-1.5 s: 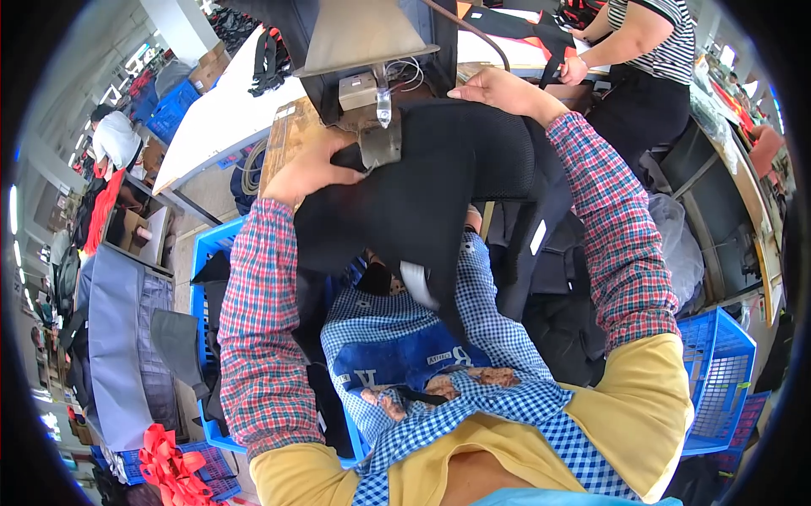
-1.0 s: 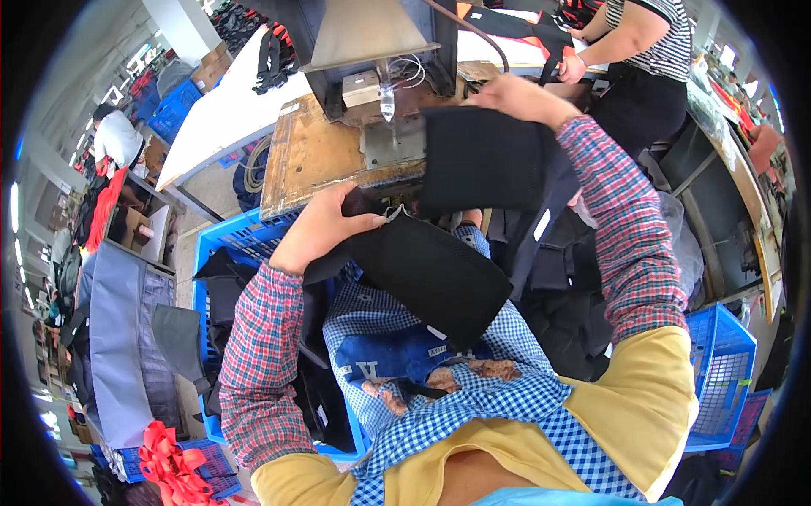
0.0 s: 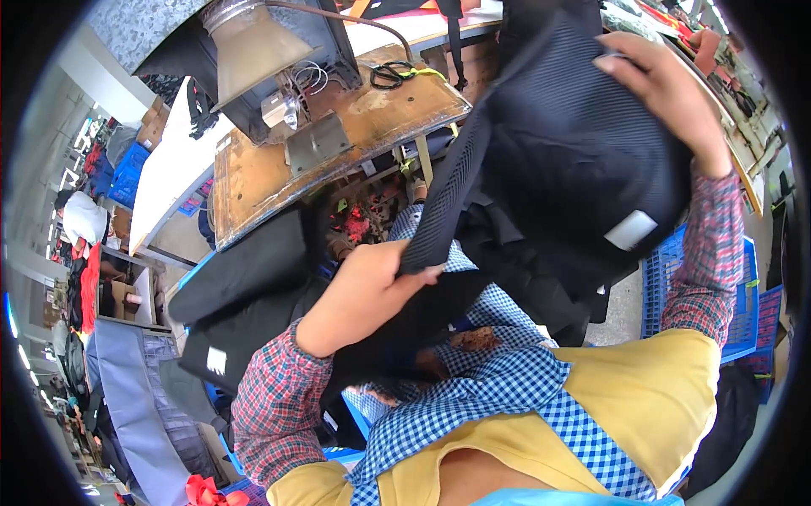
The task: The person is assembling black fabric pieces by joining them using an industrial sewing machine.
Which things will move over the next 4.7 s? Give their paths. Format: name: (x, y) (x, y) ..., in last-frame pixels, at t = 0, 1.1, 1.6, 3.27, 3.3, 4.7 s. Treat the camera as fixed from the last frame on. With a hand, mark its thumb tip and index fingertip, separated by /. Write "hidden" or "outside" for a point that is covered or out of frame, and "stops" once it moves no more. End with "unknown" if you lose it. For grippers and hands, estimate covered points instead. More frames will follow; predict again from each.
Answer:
black mesh fabric panel: (577, 164) (504, 273) (519, 116) (410, 164) (409, 163) (401, 131)
black mesh fabric panel: (253, 278) (321, 239) (322, 252) (299, 248) (298, 248) (309, 223)
left hand: (437, 275)/(431, 267) (418, 248)/(418, 249) (483, 275)/(471, 278) (275, 187)/(288, 176) (276, 185)/(288, 174) (277, 157)/(284, 149)
right hand: (605, 78)/(595, 47) (501, 185)/(492, 193) (528, 207)/(517, 199) (338, 129)/(361, 125) (338, 127)/(361, 124) (326, 96)/(349, 96)

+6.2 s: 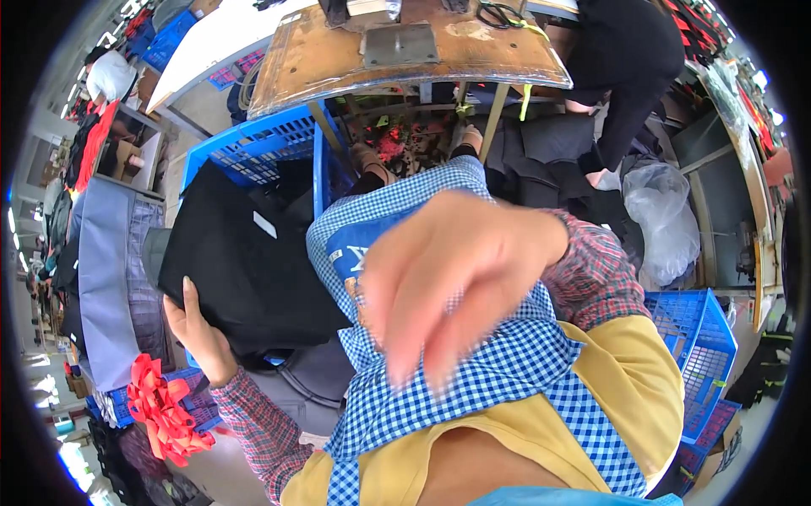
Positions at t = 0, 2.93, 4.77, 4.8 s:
black mesh fabric panel: hidden (360, 226) (398, 240) (395, 230)
left hand: (181, 283)/(177, 274) (290, 245)/(293, 216) (205, 363)/(204, 358) (198, 366)/(195, 361)
right hand: (439, 364)/(404, 355) (586, 187)/(585, 68) (419, 223)/(426, 196) (420, 215)/(427, 185)

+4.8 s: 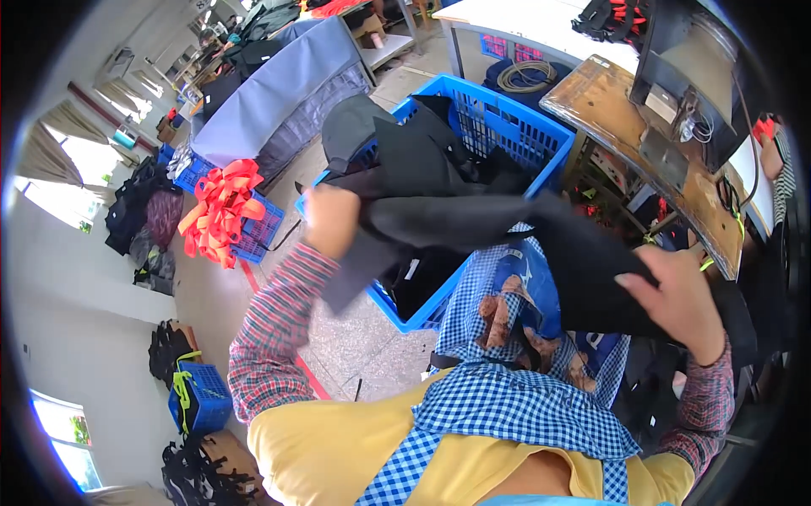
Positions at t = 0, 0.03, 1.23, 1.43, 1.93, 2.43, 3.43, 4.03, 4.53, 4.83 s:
black mesh fabric panel: (602, 278) (607, 271) (668, 305) (678, 277) (688, 237) (694, 230) (706, 230) (699, 233) hidden hidden
black mesh fabric panel: (412, 228) (409, 228) (576, 227) (586, 202) (601, 171) (603, 168) (571, 167) (559, 173) (572, 283) (575, 305)
left hand: (339, 216)/(342, 211) (332, 211)/(333, 206) (643, 183)/(625, 181) (651, 151)/(634, 152) (652, 130)/(644, 132) (657, 124)/(648, 123) (612, 104)/(605, 111) (594, 106)/(590, 113) (650, 225)/(648, 239) (645, 261)/(644, 273)
right hand: (624, 280)/(638, 269) (629, 276)/(645, 264) (720, 260)/(732, 283) (723, 233)/(731, 250) (720, 199)/(720, 211) (727, 185)/(728, 207) (743, 195)/(741, 215) (734, 197)/(737, 214) (646, 285)/(632, 230) (637, 318)/(620, 260)

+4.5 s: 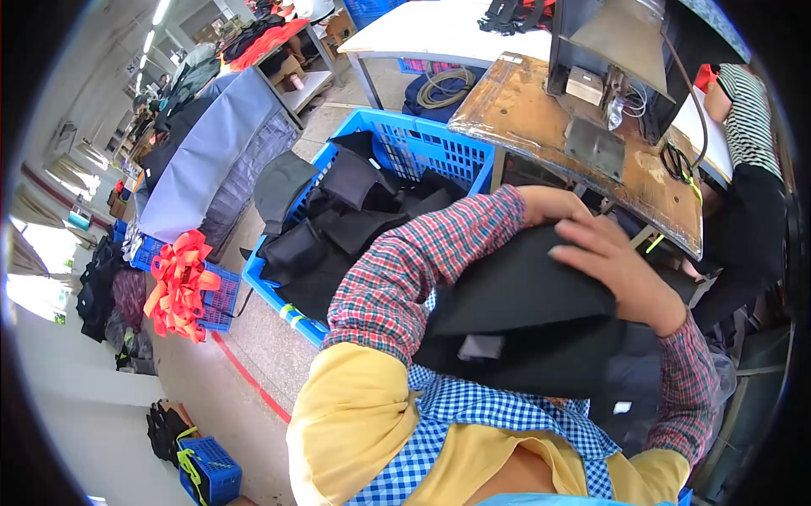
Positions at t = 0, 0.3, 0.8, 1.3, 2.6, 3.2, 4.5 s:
black mesh fabric panel: (520, 310) (524, 335) (525, 344) (616, 313) (644, 202) (675, 354) hidden
left hand: (597, 226)/(596, 240) (597, 264)/(599, 275) (603, 270)/(599, 284) (594, 220)/(603, 207) (624, 176)/(625, 167) (442, 234)/(448, 234) (348, 168)/(359, 162)
right hand: (599, 298)/(572, 249) (590, 343)/(561, 288) (587, 323)/(555, 298) (628, 218)/(617, 211) (633, 140)/(643, 145) (704, 286)/(709, 293) (582, 277)/(583, 260)

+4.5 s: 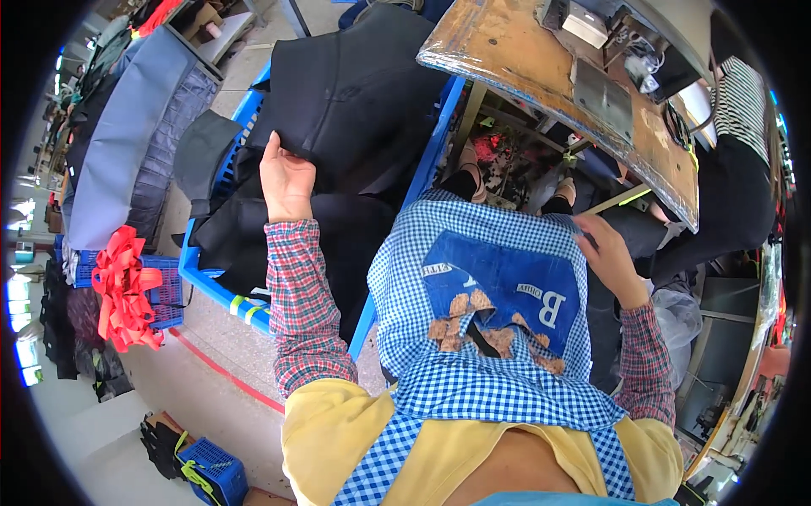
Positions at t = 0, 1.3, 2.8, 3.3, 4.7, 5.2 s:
black mesh fabric panel: (348, 101) (391, 304) (496, 125) (512, 125) (634, 310) (618, 340)
left hand: (275, 130)/(288, 119) (343, 202)/(307, 157) (599, 50)/(584, 44) (607, 58)/(594, 52) (618, 315)/(600, 305) (596, 320)/(605, 312)
right hand: (578, 241)/(578, 222) (484, 66)/(454, 81) (586, 76)/(572, 66) (596, 80)/(584, 72) (640, 308)/(642, 275) (639, 344)/(655, 325)

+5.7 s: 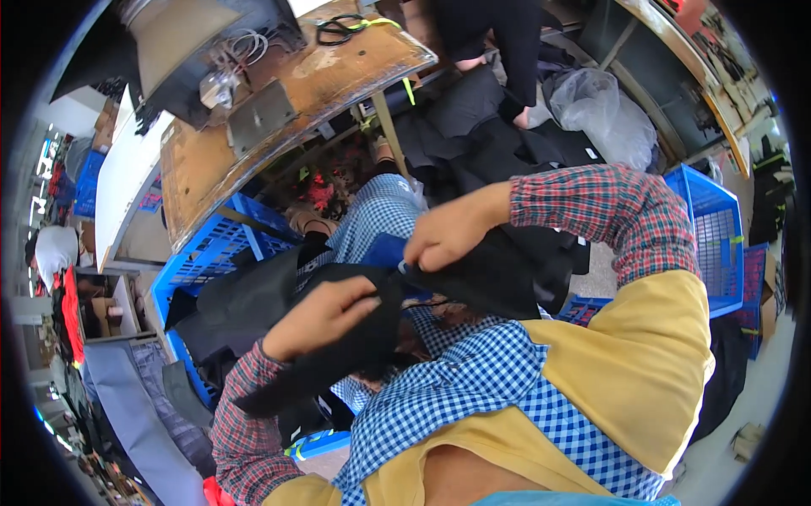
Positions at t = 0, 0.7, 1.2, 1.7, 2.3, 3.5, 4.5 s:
black mesh fabric panel: (488, 272) (356, 149) (362, 127) (363, 126) (360, 123) hidden hidden
black mesh fabric panel: (329, 348) (225, 269) (235, 232) (236, 231) (239, 231) (512, 218) (414, 255)
left hand: (374, 304)/(369, 295) (231, 174)/(244, 161) (237, 135)/(242, 134) (233, 137)/(240, 133) (215, 141)/(223, 136) (409, 301)/(380, 278) (370, 201)/(346, 216)
right hand: (427, 273)/(424, 276) (277, 114)/(295, 108) (273, 81)/(290, 77) (271, 77)/(287, 74) (264, 75)/(278, 74) (577, 12)/outside (481, 229)/(457, 217)

